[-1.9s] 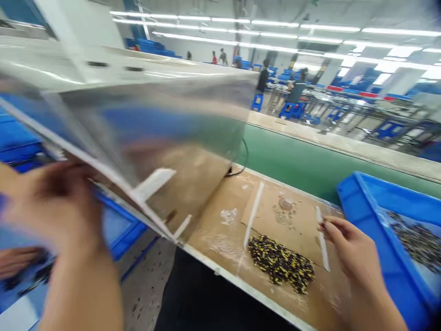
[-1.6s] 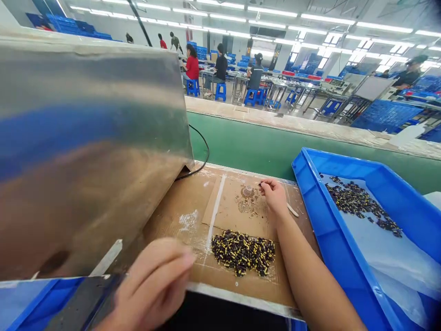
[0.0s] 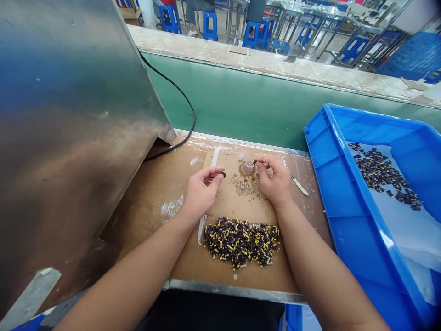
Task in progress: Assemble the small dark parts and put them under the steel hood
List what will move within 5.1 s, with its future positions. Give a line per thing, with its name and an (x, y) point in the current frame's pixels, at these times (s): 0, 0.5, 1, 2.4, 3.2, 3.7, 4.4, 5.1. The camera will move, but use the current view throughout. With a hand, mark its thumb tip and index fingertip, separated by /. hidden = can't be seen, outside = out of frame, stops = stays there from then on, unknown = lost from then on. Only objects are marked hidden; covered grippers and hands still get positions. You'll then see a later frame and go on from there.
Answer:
small dark plastic shell: (223, 175) (223, 175) (223, 175) (227, 182) (231, 186) (230, 188) (231, 189) (231, 192)
small dark part with yellow pins: (255, 162) (250, 163) (251, 163) (244, 195) (247, 195) (240, 197) stops
left hand: (224, 176)/(224, 170) (224, 176)/(225, 170) (224, 176)/(225, 170) (229, 186)/(229, 182) (231, 190)/(231, 188) (230, 191)/(229, 191) (233, 194)/(230, 192) (232, 196)/(231, 191)
right hand: (260, 163)/(255, 161) (256, 163)/(250, 160) (257, 162)/(251, 160) (247, 190)/(247, 188) (251, 200)/(253, 193) (242, 207)/(245, 197) (241, 205)/(239, 197) (244, 206)/(236, 200)

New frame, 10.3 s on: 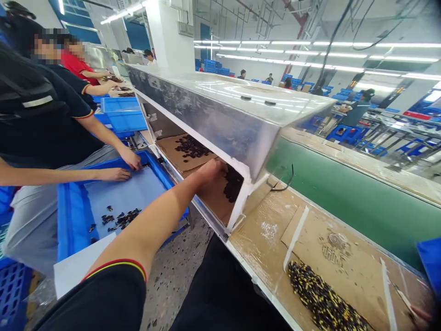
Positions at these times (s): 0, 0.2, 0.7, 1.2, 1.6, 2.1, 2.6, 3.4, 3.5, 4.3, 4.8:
small dark plastic shell: hidden hidden hidden (323, 237) (319, 233) (320, 235) (320, 234) (318, 230) (317, 232) (342, 248) (343, 250)
small dark part with yellow pins: hidden hidden (358, 238) (355, 238) (350, 237) (350, 237) (349, 237) (363, 235) (388, 238) (359, 262) (363, 261)

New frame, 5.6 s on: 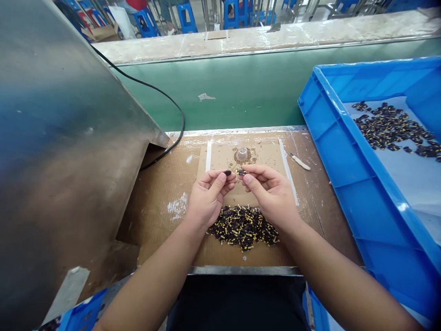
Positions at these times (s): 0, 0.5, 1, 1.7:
small dark part with yellow pins: (241, 172) (233, 179) stops
right hand: (245, 178)/(242, 169) (239, 185)/(235, 178) (238, 185)/(232, 179) (239, 187)/(231, 182)

